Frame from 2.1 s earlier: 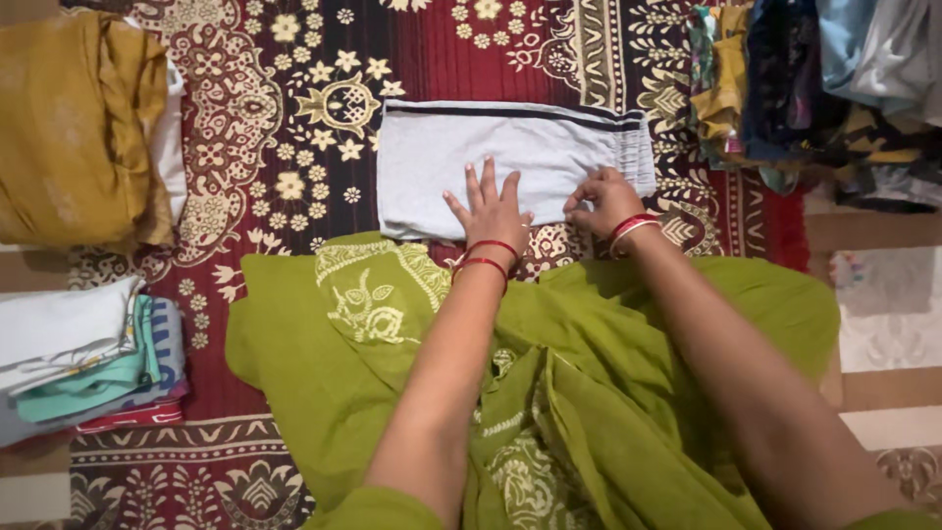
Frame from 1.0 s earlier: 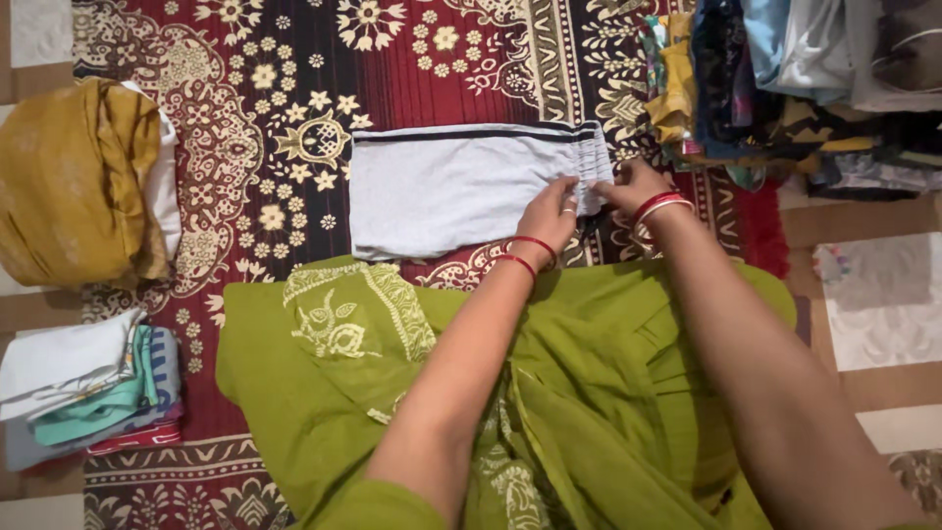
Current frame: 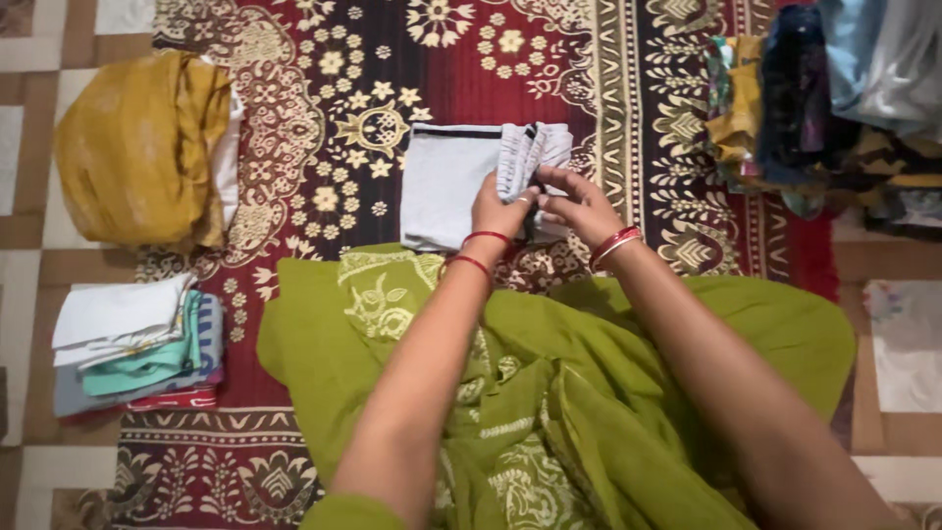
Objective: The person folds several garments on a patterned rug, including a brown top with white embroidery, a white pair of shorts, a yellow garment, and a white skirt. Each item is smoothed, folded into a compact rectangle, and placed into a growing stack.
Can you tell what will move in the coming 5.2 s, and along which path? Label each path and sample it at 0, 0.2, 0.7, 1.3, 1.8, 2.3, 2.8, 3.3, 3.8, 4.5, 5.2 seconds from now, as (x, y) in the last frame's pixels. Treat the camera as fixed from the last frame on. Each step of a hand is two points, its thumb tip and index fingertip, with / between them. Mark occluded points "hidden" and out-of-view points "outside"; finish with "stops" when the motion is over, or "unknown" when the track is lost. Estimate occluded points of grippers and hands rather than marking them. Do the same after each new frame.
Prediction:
light grey drawstring shorts: (486, 180) (476, 180) (461, 183) (510, 171) (512, 168) (518, 171) (520, 174) (512, 173) (517, 166) (535, 201) (625, 165)
left hand: (532, 187)/(511, 171) (472, 190)/(454, 175) (437, 199)/(402, 187) (480, 201)/(451, 159) (492, 223)/(490, 181) (499, 220)/(487, 186) (501, 252)/(502, 201) (517, 250)/(505, 204) (504, 202)/(524, 208) (498, 203)/(479, 195) (580, 147)/(549, 78)
right hand: (547, 200)/(539, 173) (516, 200)/(507, 179) (506, 198)/(508, 185) (587, 191)/(576, 169) (577, 214)/(581, 204) (587, 220)/(589, 221) (567, 217)/(584, 200) (538, 215)/(545, 212) (554, 186)/(561, 181) (582, 218)/(603, 189) (667, 172)/(674, 115)

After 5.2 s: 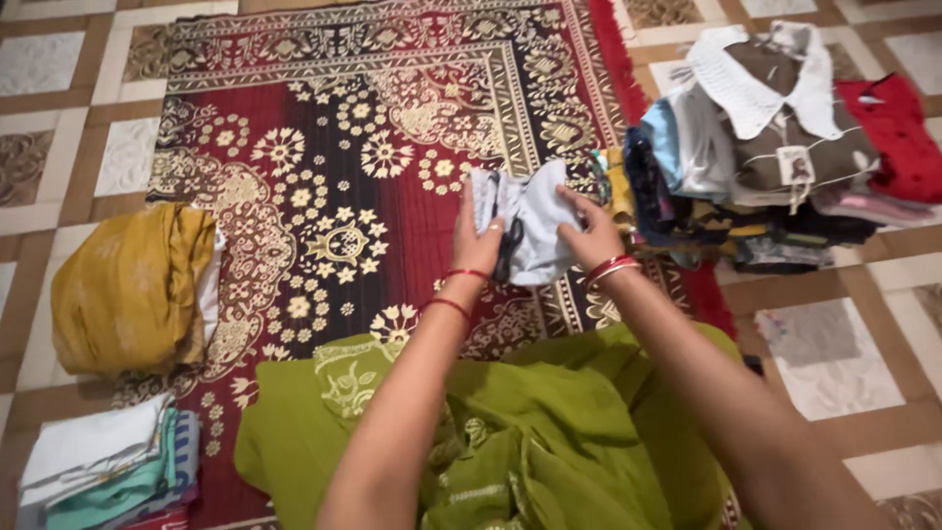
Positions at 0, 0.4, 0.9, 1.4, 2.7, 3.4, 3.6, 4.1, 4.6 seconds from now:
light grey drawstring shorts: (524, 222) (724, 95) (838, 69) (796, 101) (834, 106) hidden hidden hidden hidden
mustard yellow patterned garment: (132, 289) (132, 289) (132, 289) (132, 289) (132, 289) (132, 289) (132, 289) (132, 289) (125, 262)
left hand: (499, 221)/(467, 177) (675, 84)/(641, 11) (769, 77)/(738, 6) (720, 124)/(713, 60) (524, 261)/(530, 229) (458, 273)/(461, 252) (418, 248)/(417, 235) (237, 249)/(231, 237) (167, 282)/(166, 276)
right hand: (564, 230)/(560, 191) (772, 83)/(773, 32) (897, 74)/(907, 38) (848, 115)/(834, 90) (537, 256)/(532, 231) (454, 270)/(451, 250) (409, 254)/(403, 234) (240, 251)/(215, 229) (214, 280)/(175, 272)

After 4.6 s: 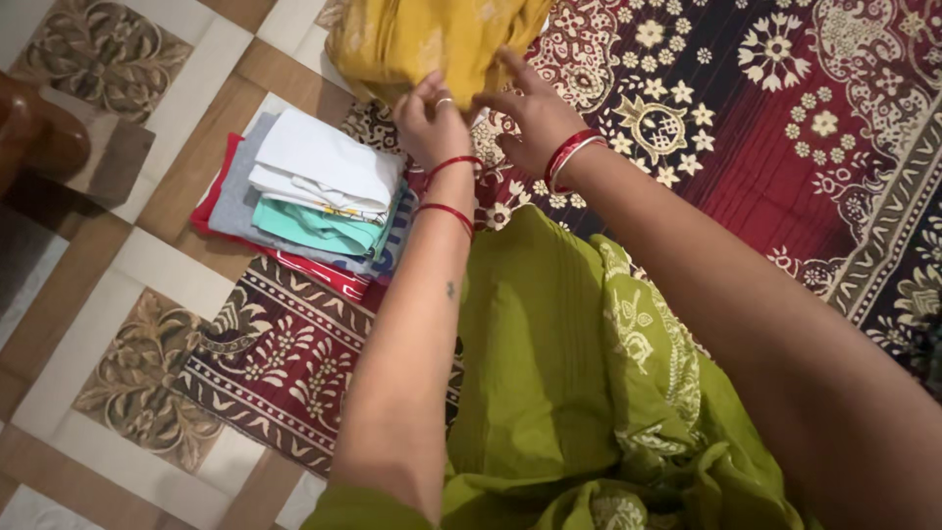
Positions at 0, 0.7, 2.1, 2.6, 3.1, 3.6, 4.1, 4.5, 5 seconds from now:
mustard yellow patterned garment: (434, 41) (495, 51) (748, 277) (756, 284) (766, 292) (750, 282) (776, 293) (796, 299) (780, 289)
left hand: (443, 88)/(444, 78) (592, 77)/(583, 27) (787, 351)/(789, 290) (778, 347)/(800, 300) (755, 340)/(773, 298) (664, 237)/(664, 201) (615, 195)/(562, 155) (670, 252)/(678, 213) (661, 173)/(657, 163)
right hand: (508, 140)/(479, 99) (622, 64)/(650, 54) (796, 371)/(900, 348) (851, 356)/(874, 343) (858, 351)/outside (752, 326)/(782, 299) (657, 271)/(665, 246) (717, 206)/(690, 218) (678, 179)/(679, 169)

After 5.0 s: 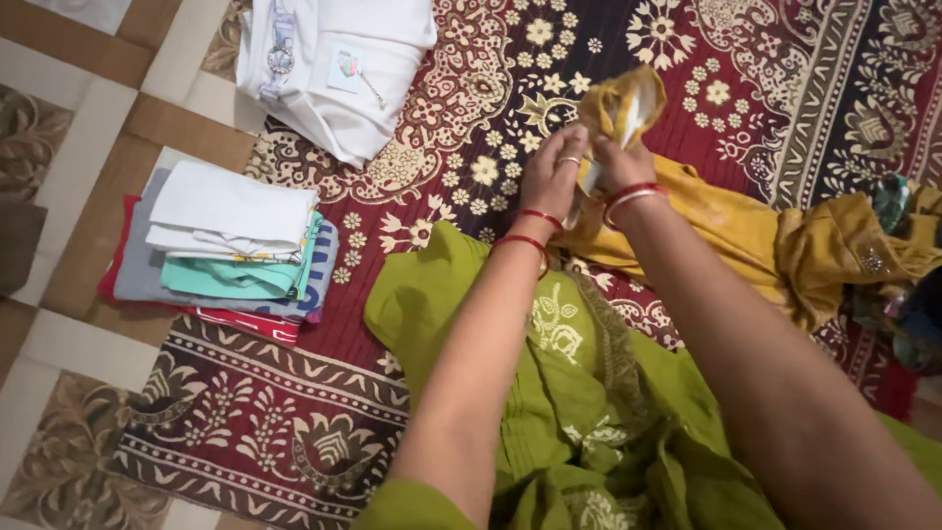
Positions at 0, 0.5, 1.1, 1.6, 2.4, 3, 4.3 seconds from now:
mustard yellow patterned garment: (706, 228) (627, 161) (592, 146) (589, 162) (638, 196) (658, 198) (600, 170)
left hand: (578, 134)/(576, 125) (500, 116)/(454, 88) (674, 202)/(669, 164) (759, 270)/(747, 219) (810, 327)/(816, 273) (777, 255)/(761, 233) (657, 223)/(628, 182)
right hand: (603, 138)/(603, 128) (532, 57)/(505, 70) (660, 196)/(648, 181) (787, 261)/(792, 257) (857, 277)/(910, 274) (835, 269)/(927, 269) (741, 274)/(757, 257)

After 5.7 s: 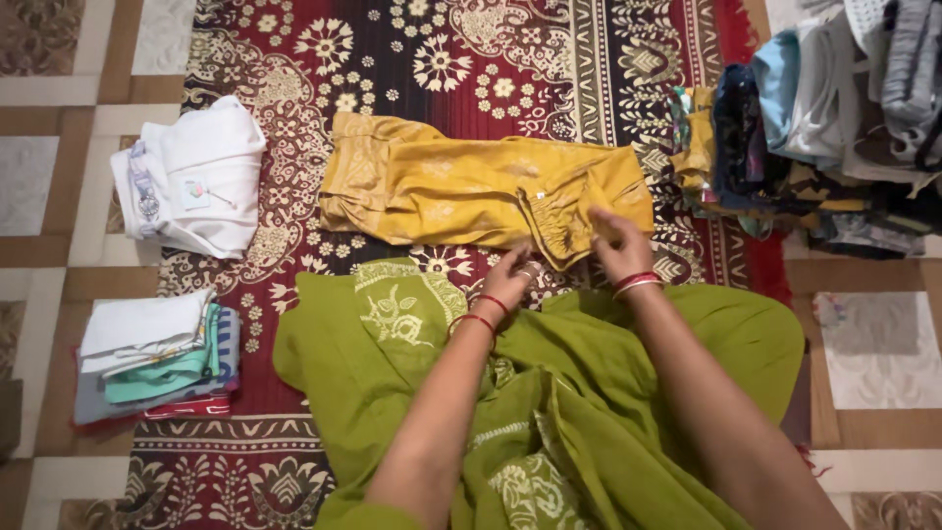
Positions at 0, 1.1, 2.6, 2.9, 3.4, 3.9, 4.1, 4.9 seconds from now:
mustard yellow patterned garment: (486, 191) (469, 207) (474, 206) (475, 204) (473, 206) (479, 205) (480, 208) (497, 210)
left hand: (540, 266)/(529, 245) (538, 230)/(524, 228) (564, 254)/(553, 210) (556, 242)/(563, 207) (568, 239)/(551, 197) (569, 245)/(548, 223) (564, 224)/(549, 210) (589, 232)/(590, 188)
right hand: (595, 241)/(596, 213) (598, 239)/(609, 204) (608, 197)/(622, 173) (572, 236)/(580, 187) (586, 229)/(588, 199) (628, 209)/(616, 194) (610, 216)/(627, 160) (667, 188)/(665, 160)

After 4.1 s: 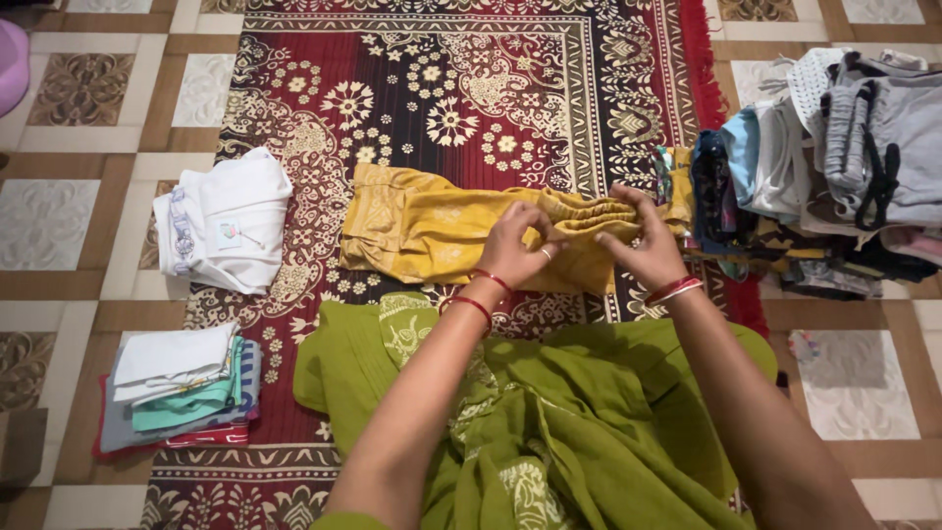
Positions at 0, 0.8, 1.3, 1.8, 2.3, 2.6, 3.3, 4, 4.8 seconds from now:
mustard yellow patterned garment: (483, 231) (499, 234) (531, 246) (541, 271) (502, 249) (479, 247) (487, 248) (487, 218) (530, 138)
left hand: (559, 246)/(545, 233) (580, 256)/(580, 217) (528, 274)/(519, 254) (536, 313)/(537, 282) (570, 278)/(558, 228) (579, 249)/(561, 221) (603, 218)/(593, 195) (569, 269)/(578, 267) (478, 172)/(477, 162)
right hand: (599, 239)/(612, 191) (648, 212)/(645, 189) (729, 175)/(730, 150) (739, 167)/(737, 142) (645, 181)/(646, 181) (592, 199)/(583, 186) (560, 241)/(581, 212) (614, 152)/(561, 157) (731, 77)/(650, 66)

